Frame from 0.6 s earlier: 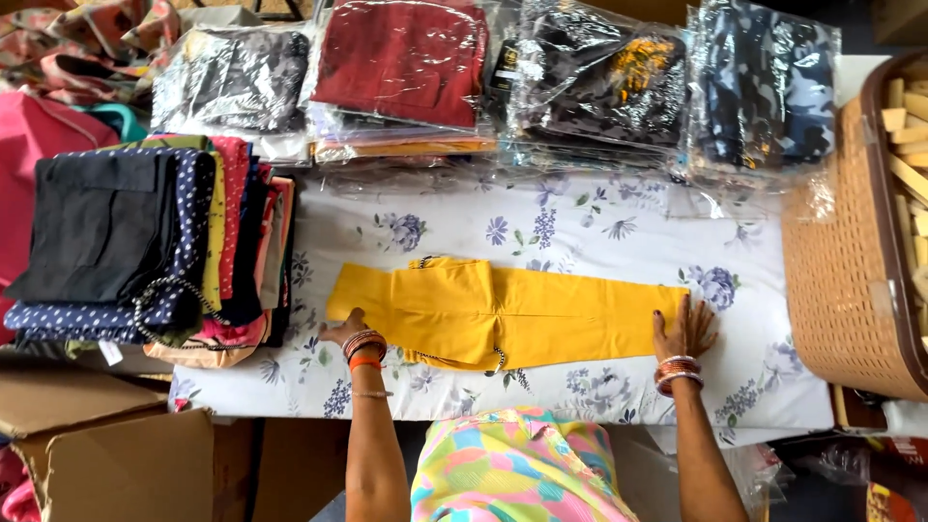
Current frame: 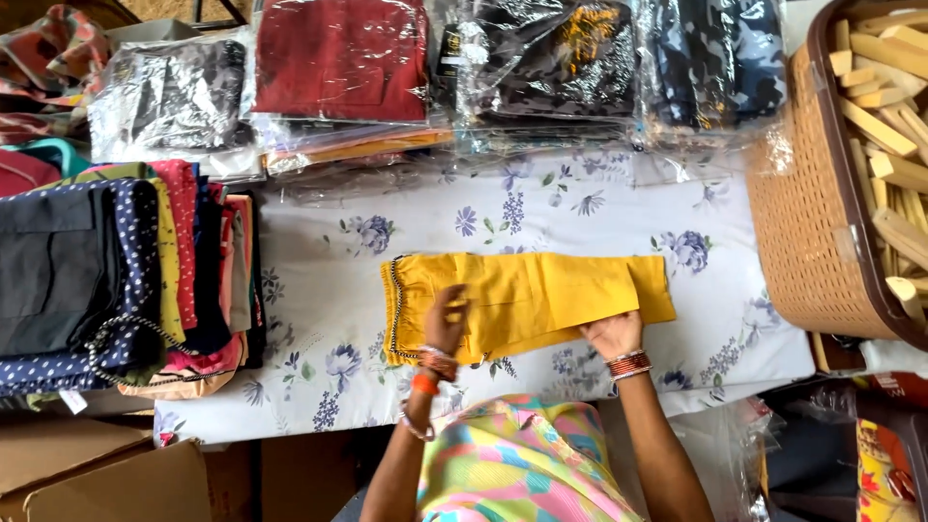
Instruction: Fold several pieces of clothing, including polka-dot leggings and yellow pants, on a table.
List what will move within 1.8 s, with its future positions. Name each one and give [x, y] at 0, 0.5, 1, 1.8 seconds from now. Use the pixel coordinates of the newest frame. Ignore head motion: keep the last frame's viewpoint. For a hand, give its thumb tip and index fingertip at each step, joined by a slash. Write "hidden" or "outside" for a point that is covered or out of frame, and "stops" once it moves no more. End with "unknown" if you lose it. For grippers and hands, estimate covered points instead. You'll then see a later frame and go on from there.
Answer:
left hand: [471, 307]/[468, 289] [401, 340]/[382, 331] [405, 345]/[379, 345] [455, 378]/[451, 374]
right hand: [634, 293]/[600, 282] [651, 278]/[654, 274] [645, 296]/[666, 271] [589, 307]/[595, 284]

